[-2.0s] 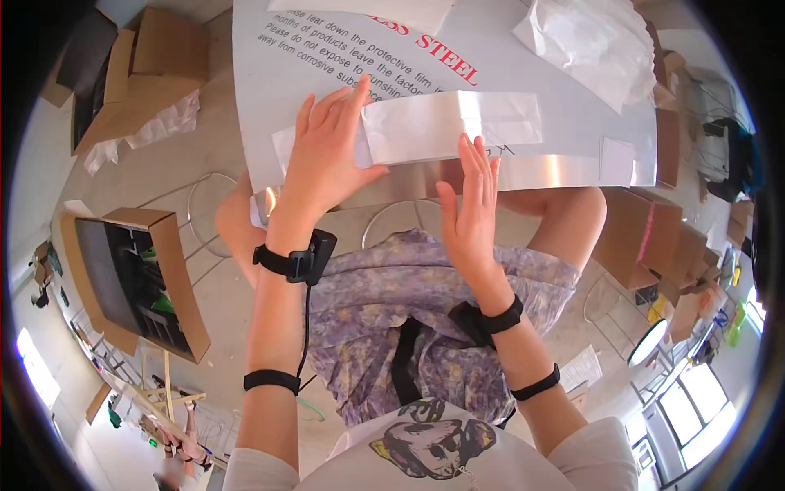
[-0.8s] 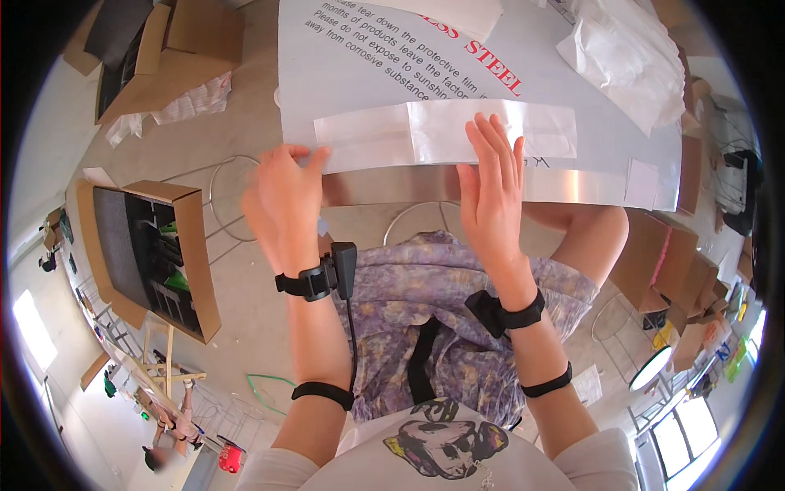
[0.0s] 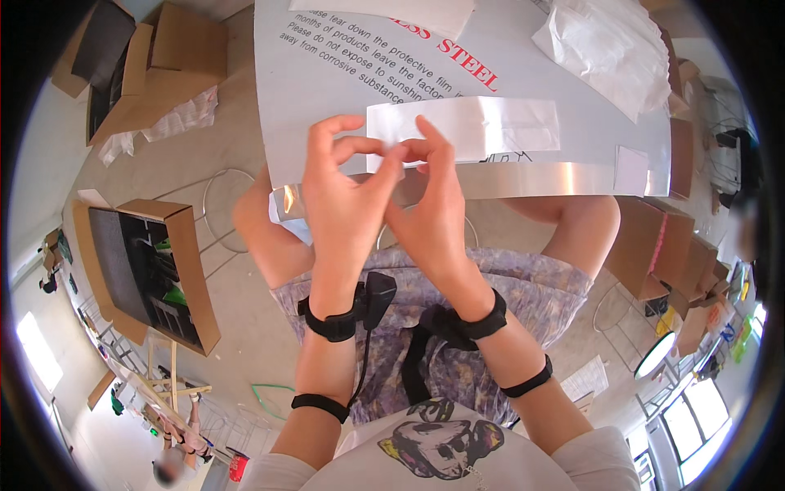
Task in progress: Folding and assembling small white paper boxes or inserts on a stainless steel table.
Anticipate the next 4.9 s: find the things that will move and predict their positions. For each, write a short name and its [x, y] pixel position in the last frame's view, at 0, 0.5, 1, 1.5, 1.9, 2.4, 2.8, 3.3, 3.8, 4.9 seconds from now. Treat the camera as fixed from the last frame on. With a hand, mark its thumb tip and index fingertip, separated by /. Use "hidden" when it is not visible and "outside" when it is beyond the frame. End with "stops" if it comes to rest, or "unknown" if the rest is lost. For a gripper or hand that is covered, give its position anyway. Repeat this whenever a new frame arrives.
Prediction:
left hand: [399, 149]/[356, 123] [390, 143]/[351, 120] [396, 144]/[359, 116] [393, 144]/[355, 116] [412, 143]/[419, 100] [421, 167]/[419, 85] [414, 166]/[417, 83] [435, 153]/[430, 83] [386, 138]/[357, 111] [325, 48]/[316, 38]
right hand: [382, 183]/[415, 123] [462, 138]/[484, 110] [474, 139]/[498, 111] [480, 137]/[511, 102] [486, 89]/[464, 71] [547, 111]/[538, 91] [531, 108]/[523, 88] [501, 95]/[464, 76] [503, 98]/[464, 79] [512, 125]/[462, 97]

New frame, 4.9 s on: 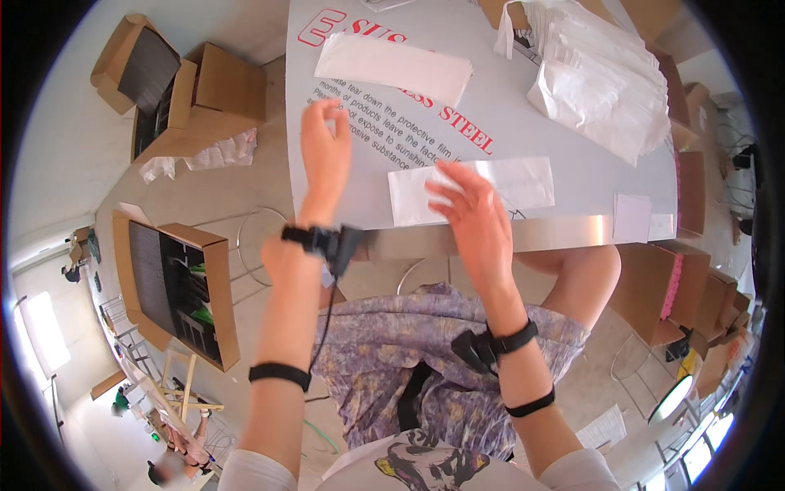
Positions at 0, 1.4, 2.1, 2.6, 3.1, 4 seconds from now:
white paper strip: hidden [362, 327] [376, 358] [386, 357] [391, 362] [408, 326]
left hand: [344, 115]/[336, 104] [329, 373]/[324, 344] [393, 379]/[381, 369] [394, 384]/[393, 368] [387, 377]/[384, 355] [343, 343]/[334, 304]
right hand: [495, 189]/[456, 164] [394, 288]/[381, 273] [384, 388]/[392, 375] [404, 382]/[405, 372] [407, 383]/[405, 372] [509, 313]/[490, 306]

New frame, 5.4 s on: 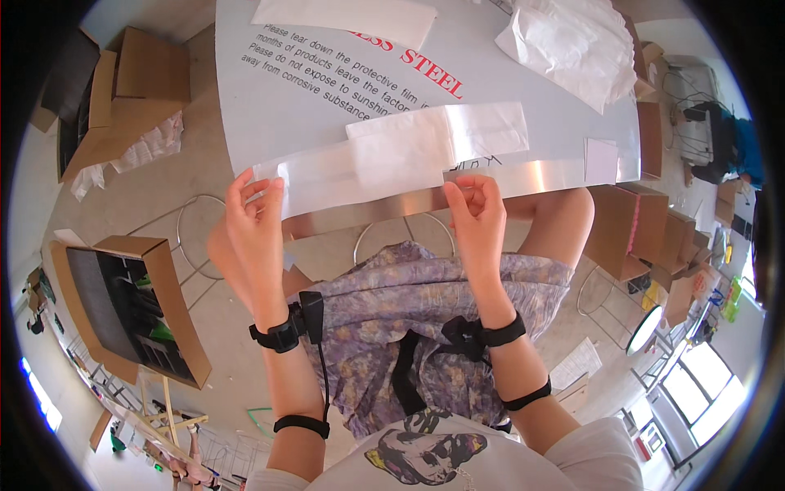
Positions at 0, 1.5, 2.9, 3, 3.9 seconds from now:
left hand: [275, 184]/[254, 176] [284, 181]/[260, 160] [283, 174]/[256, 156] [280, 175]/[254, 157] [284, 189]/[247, 170]
right hand: [448, 186]/[456, 183] [442, 163]/[449, 171] [444, 164]/[456, 168] [447, 166]/[462, 163] [443, 169]/[460, 156]

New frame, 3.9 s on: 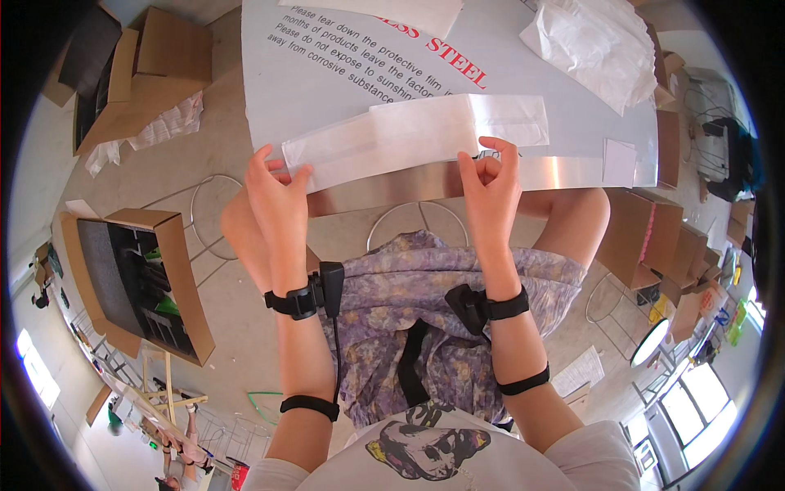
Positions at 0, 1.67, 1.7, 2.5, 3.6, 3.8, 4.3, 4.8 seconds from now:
white paper strip: [378, 142] [379, 136] [379, 136] [411, 127] [450, 125] [445, 124] [361, 141] [371, 133]
left hand: [303, 168]/[267, 147] [300, 159]/[267, 140] [301, 159]/[268, 140] [438, 155]/[400, 97] [432, 180]/[440, 149] [429, 177]/[434, 147] [295, 181]/[302, 169] [299, 147]/[290, 146]
right hand: [463, 158]/[481, 147] [471, 161]/[482, 160] [469, 160]/[480, 160] [461, 158]/[468, 130] [593, 125]/[576, 107] [590, 122]/[572, 101] [386, 157]/[378, 122] [406, 183]/[413, 143]

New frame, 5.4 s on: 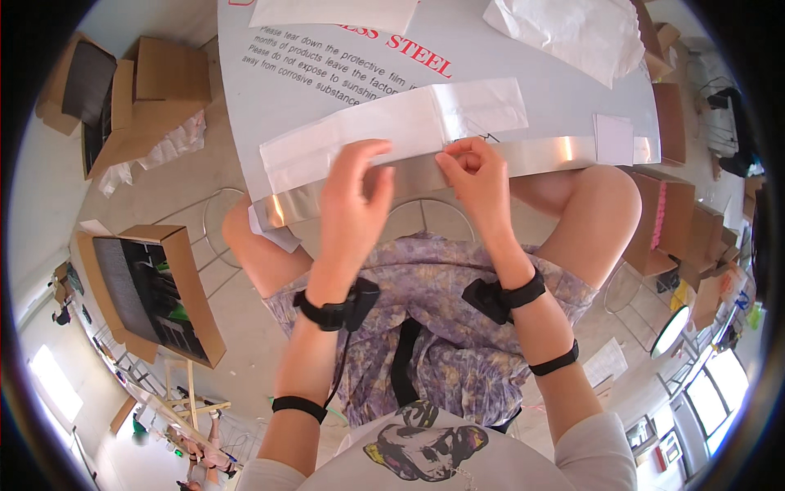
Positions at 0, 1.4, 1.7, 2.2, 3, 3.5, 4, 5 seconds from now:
white paper strip: [352, 135] [342, 140] [337, 138] [334, 138] [338, 137] [335, 140] [332, 142] [362, 134]
left hand: [386, 170]/[386, 145] [412, 143]/[400, 118] [413, 141]/[399, 110] [407, 138]/[389, 105] [417, 141]/[406, 99] [405, 136]/[391, 94] [415, 139]/[408, 96] [279, 149]/[270, 141]
right hand: [441, 158]/[448, 159] [424, 155]/[426, 144] [422, 151]/[428, 143] [434, 143]/[437, 142] [437, 139]/[436, 142] [428, 140]/[430, 139] [425, 141]/[429, 136] [447, 136]/[445, 143]

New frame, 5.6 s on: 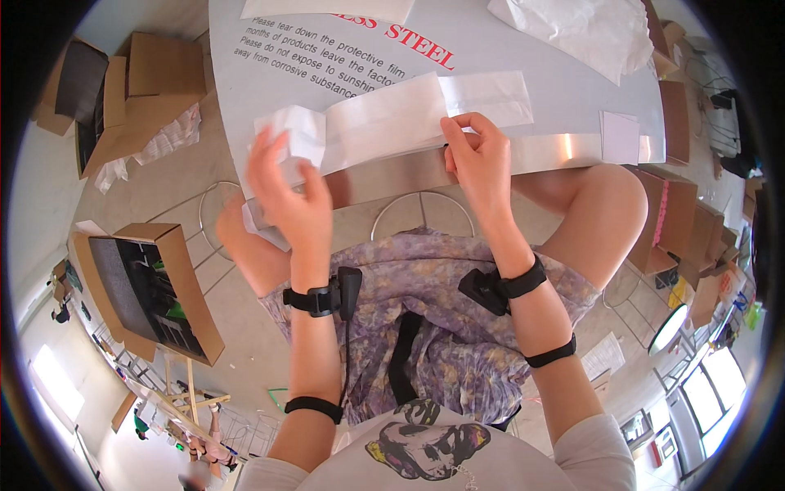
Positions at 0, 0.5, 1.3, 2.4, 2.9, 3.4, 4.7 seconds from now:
white paper strip: [486, 99] [486, 99] [486, 99] [476, 99] [409, 117] [394, 125] [353, 136]
white paper strip: [356, 126] [351, 128] [339, 135] [343, 136] [306, 149] [286, 151] [292, 152]
left hand: [289, 162]/[266, 139] [341, 179]/[326, 134] [421, 158]/[411, 92] [442, 152]/[424, 95] [383, 113]/[367, 99] [360, 122]/[333, 92] [305, 182]/[290, 164]
right hand: [444, 123]/[444, 135] [436, 129]/[437, 140] [433, 137]/[448, 144] [494, 103]/[522, 70] [389, 167]/[398, 116] [502, 83]/[480, 46] [392, 95]/[401, 46]

